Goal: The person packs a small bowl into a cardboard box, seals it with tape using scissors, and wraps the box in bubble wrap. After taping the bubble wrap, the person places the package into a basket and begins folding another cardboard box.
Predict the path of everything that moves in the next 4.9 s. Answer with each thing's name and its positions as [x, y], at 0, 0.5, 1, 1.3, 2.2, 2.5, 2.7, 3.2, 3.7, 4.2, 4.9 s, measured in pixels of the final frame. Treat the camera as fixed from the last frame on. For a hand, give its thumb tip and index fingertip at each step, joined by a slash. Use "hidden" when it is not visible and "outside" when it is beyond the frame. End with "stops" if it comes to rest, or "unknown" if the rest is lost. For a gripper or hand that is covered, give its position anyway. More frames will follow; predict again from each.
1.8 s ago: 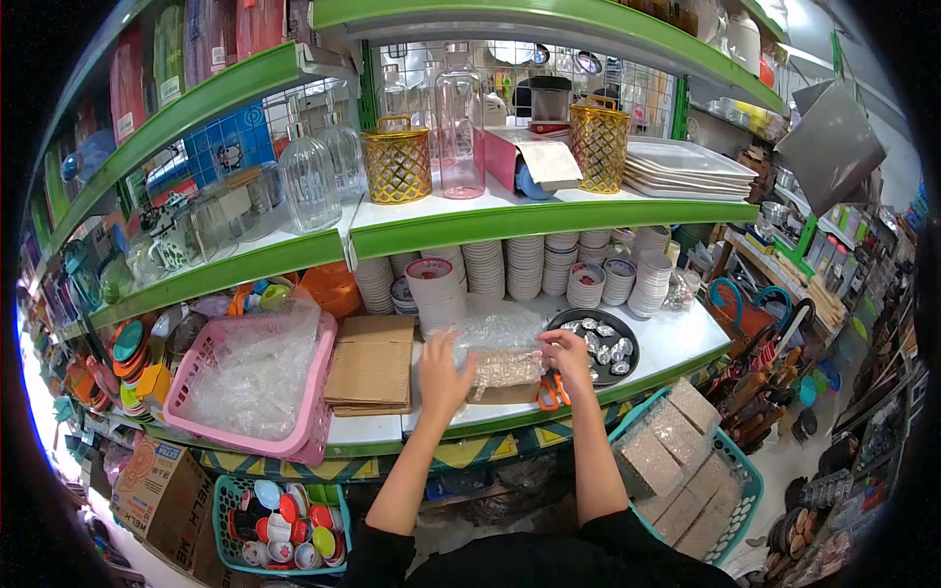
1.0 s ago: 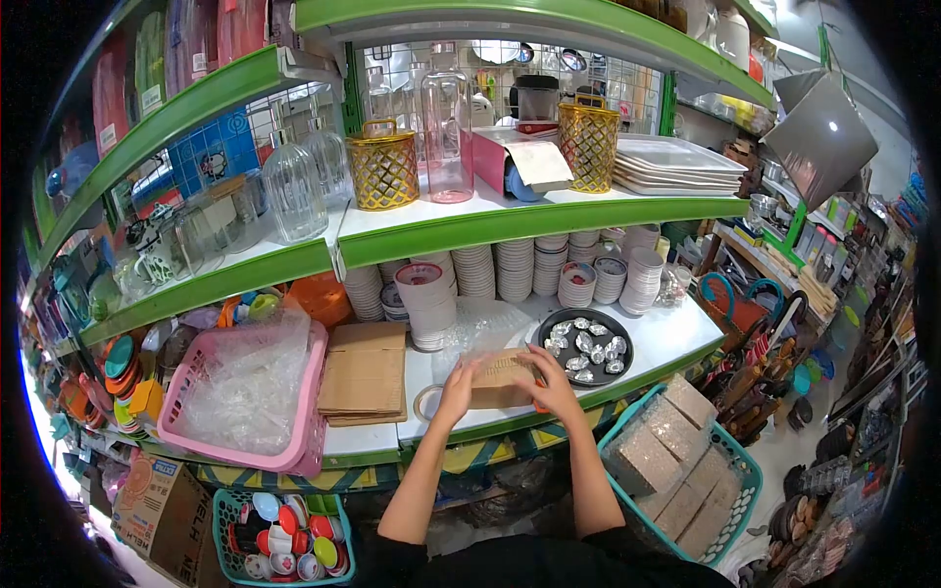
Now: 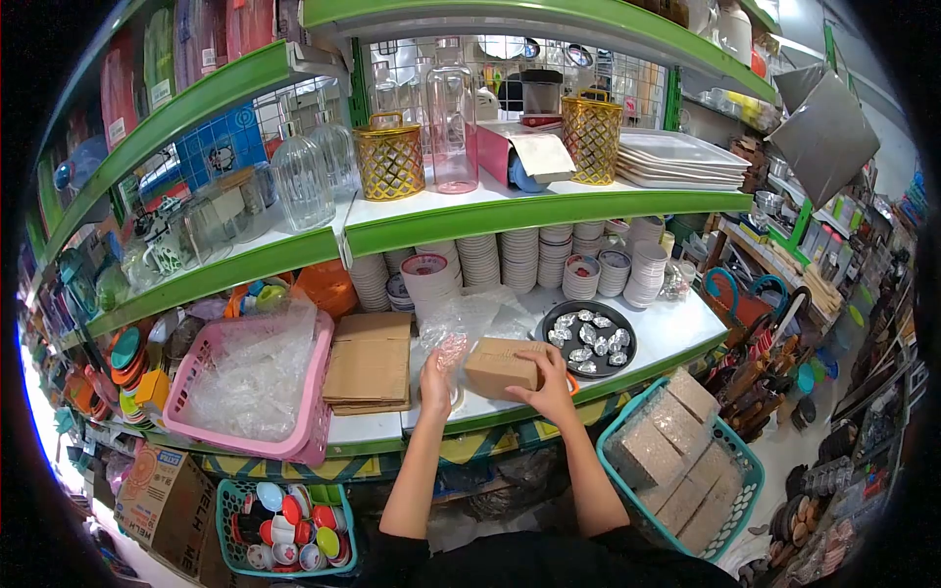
small sealed cardboard box: [503, 369] [545, 361] [571, 357] [578, 343] [509, 370] [509, 369] [510, 365] stops
clear bubble wrap sheet: [468, 332] [498, 345] [504, 350] [507, 355] [513, 371] [514, 371] [515, 370] [515, 360] [512, 349] stops
left hand: [434, 348]/[454, 338] [506, 383]/[494, 364] [521, 416]/[514, 380] [515, 415]/[519, 391] [501, 435]/[515, 418] [503, 435]/[516, 419] [505, 432]/[516, 420] [513, 412]/[522, 403] [512, 384]/[510, 380] [513, 367]/[504, 362] [512, 393]/[520, 376]
right hand: [508, 394]/[520, 356] [537, 385]/[557, 358] [561, 381]/[582, 358] [564, 371]/[591, 347] [520, 390]/[529, 357] [521, 389]/[528, 354] [521, 385]/[527, 351] [524, 387]/[525, 351] [533, 374]/[526, 350] [534, 381]/[524, 356] [537, 364]/[526, 358]

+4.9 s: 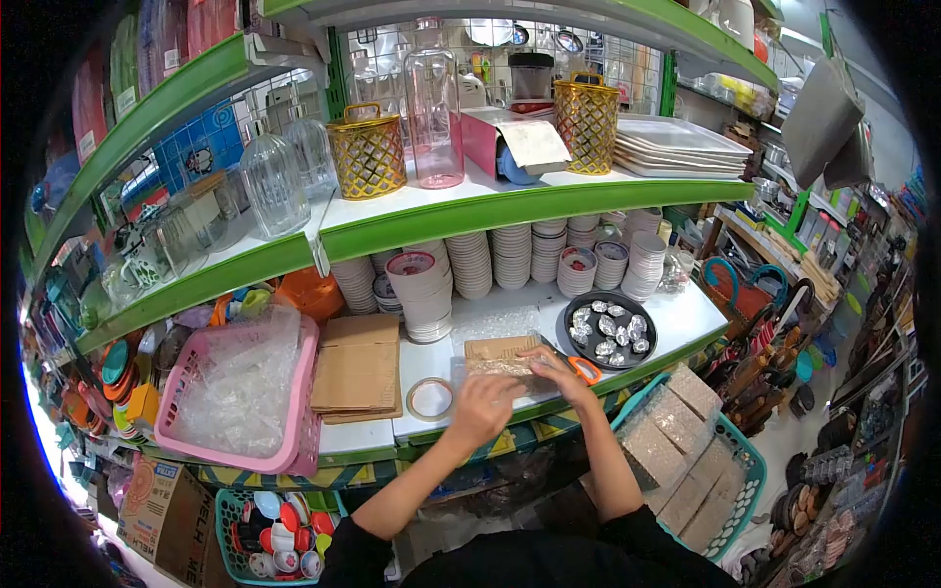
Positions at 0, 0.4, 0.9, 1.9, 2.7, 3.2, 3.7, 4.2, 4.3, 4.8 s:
small sealed cardboard box: [504, 365] [503, 361] [503, 353] [501, 389] [503, 401] [504, 392] [497, 381] stops
clear bubble wrap sheet: [503, 356] [501, 352] [502, 347] [503, 374] [500, 364] [502, 357] [497, 367] [498, 377] stops
left hand: [507, 399]/[515, 380] [508, 397]/[516, 360] [499, 365]/[517, 332] [496, 410]/[516, 376] [501, 421]/[515, 380] [498, 419]/[513, 365] [496, 404]/[505, 352] [501, 403]/[499, 356] [502, 402]/[498, 355] [493, 391]/[469, 354]
right hand: [533, 367]/[521, 360] [532, 356]/[519, 352] [536, 328]/[523, 330] [527, 346]/[535, 338] [510, 330]/[499, 321] [513, 299]/[502, 292] [496, 316]/[498, 305] [509, 402]/[515, 352] [509, 401]/[514, 352] [510, 390]/[522, 347]

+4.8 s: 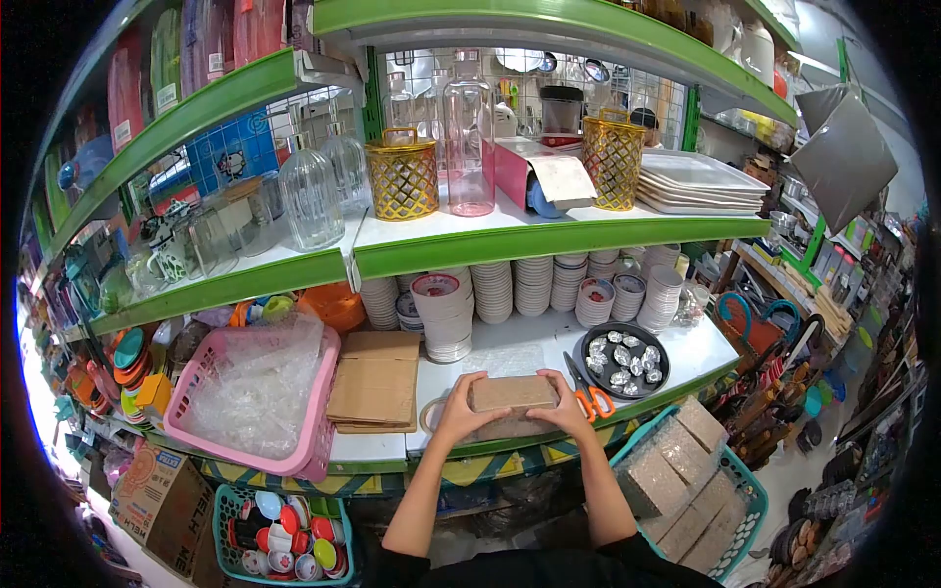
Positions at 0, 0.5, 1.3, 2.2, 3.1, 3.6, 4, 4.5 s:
small sealed cardboard box: [513, 400] [508, 385] [506, 382] [508, 396] [514, 381] [529, 397] [563, 410] [648, 448]
clear bubble wrap sheet: [513, 403] [508, 385] [506, 382] [508, 398] [510, 381] [528, 395] [561, 409] [648, 448]
left hand: [507, 413]/[486, 376] [498, 362]/[477, 374] [498, 362]/[482, 355] [505, 394]/[485, 366] [543, 414]/[494, 403] [538, 410]/[519, 391] [566, 420]/[552, 394] [646, 461]/[636, 426]
right hand: [524, 414]/[538, 373] [524, 362]/[536, 365] [517, 360]/[532, 354] [524, 391]/[535, 365] [534, 370]/[542, 380] [556, 397]/[555, 391] [600, 415]/[593, 411] [678, 467]/[667, 446]

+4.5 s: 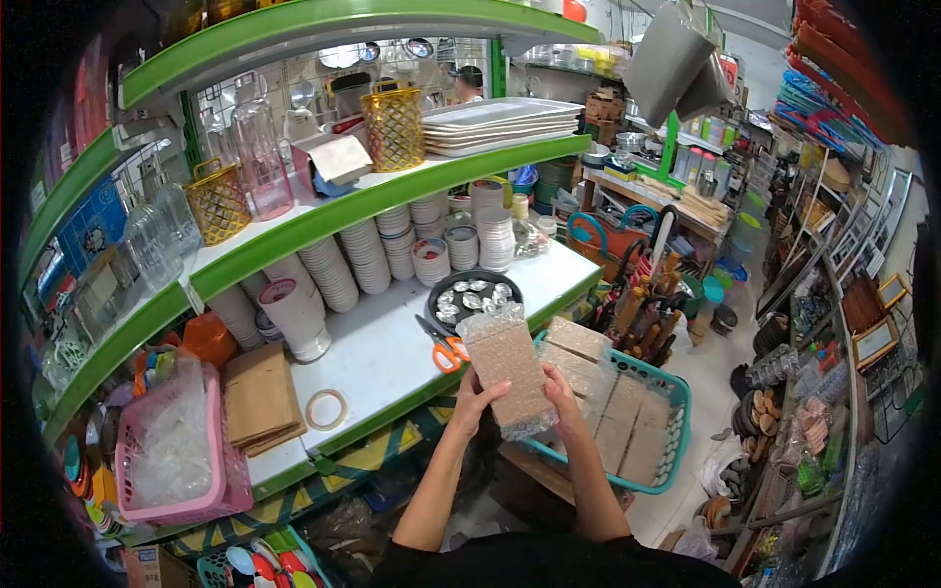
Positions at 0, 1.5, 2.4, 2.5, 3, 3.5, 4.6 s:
small sealed cardboard box: [509, 373] [626, 383] [612, 378] stops
clear bubble wrap sheet: [509, 373] [626, 383] [612, 379] stops
left hand: [508, 385]/[492, 357] [628, 378]/[622, 375] [590, 367]/[593, 354] [593, 367]/[596, 353] [594, 368]/[596, 351] [605, 384]/[595, 351] [574, 426]/[571, 408]
right hand: [545, 382]/[533, 367] [649, 385]/[635, 386] [631, 381]/[619, 385] [628, 382]/[615, 384] [621, 381]/[610, 386] [619, 378]/[609, 383] [570, 415]/[565, 398]

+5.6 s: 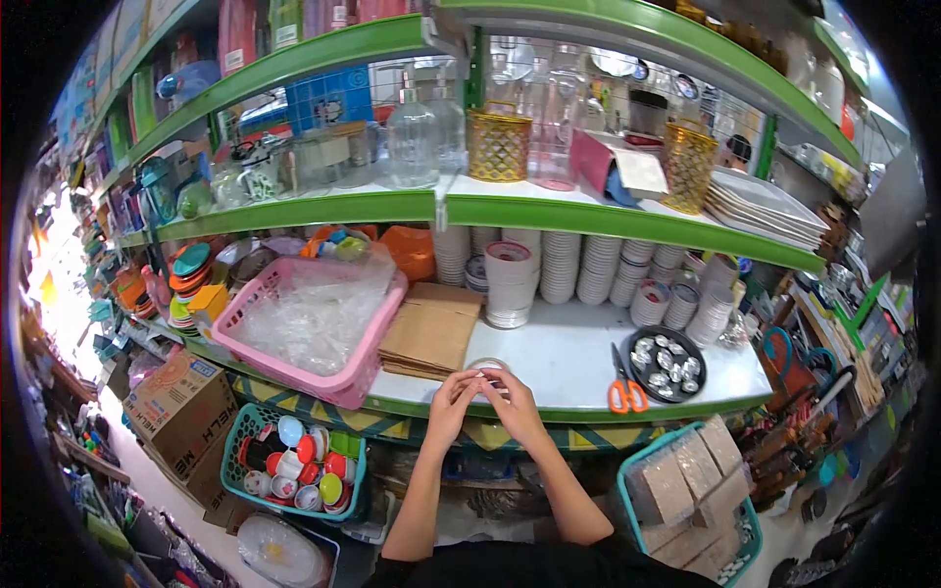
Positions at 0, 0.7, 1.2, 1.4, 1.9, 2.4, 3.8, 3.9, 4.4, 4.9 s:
foldable brown cardboard box: [432, 326] [434, 325] [445, 332] [448, 343] [532, 344] [552, 355] [563, 374] stops
left hand: [475, 384]/[477, 372] [402, 368]/[396, 358] [408, 366]/[421, 346] [428, 357]/[433, 340] [471, 344]/[481, 335] [518, 356]/[516, 338] [546, 401]/[542, 361] [550, 401]/[543, 362] [553, 414]/[543, 360] [550, 404]/[541, 361]
right hand: [481, 384]/[481, 372] [427, 364]/[430, 345] [461, 365]/[460, 353] [486, 367]/[483, 358] [593, 353]/[592, 346] [595, 368]/[593, 361] [558, 385]/[560, 378] [543, 389]/[549, 382] [531, 373]/[552, 360] [529, 385]/[551, 370]

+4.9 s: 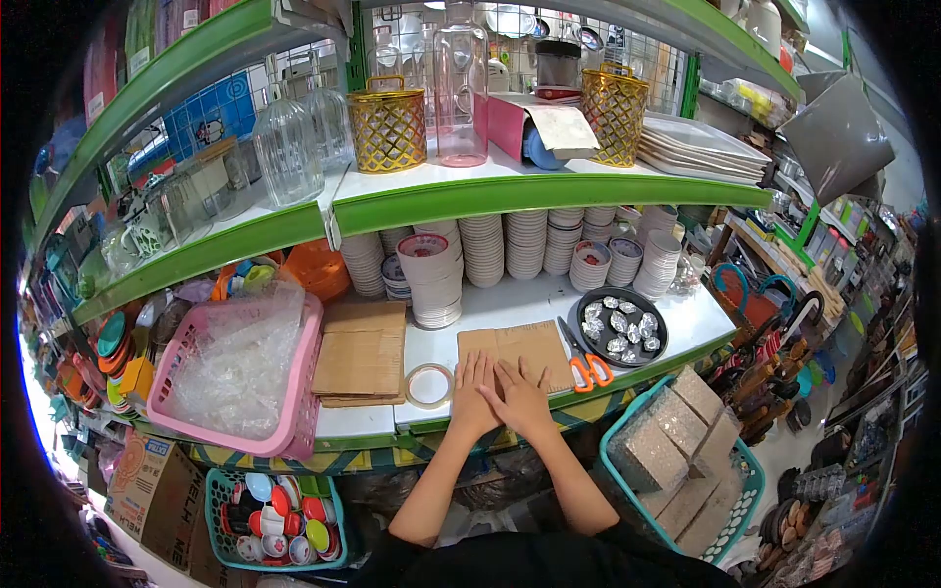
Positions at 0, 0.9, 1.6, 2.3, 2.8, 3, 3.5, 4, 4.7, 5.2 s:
foldable brown cardboard box: [513, 360] [515, 362] [510, 357] [502, 353] [493, 360] [500, 360] stops
left hand: [508, 400]/[486, 356] [517, 413]/[487, 357] [502, 380]/[477, 351] [481, 360]/[464, 345] [478, 382]/[456, 343] [483, 386]/[457, 346] [498, 386]/[455, 335] [495, 377]/[456, 333] [492, 375]/[454, 337] [492, 374]/[477, 345]
right hand: [481, 388]/[499, 364] [491, 363]/[499, 346] [533, 354]/[556, 327] [532, 357]/[534, 351] [516, 388]/[545, 341] [517, 396]/[545, 343] [515, 389]/[552, 334] [510, 386]/[546, 338] [520, 373]/[538, 347] [527, 374]/[540, 347]

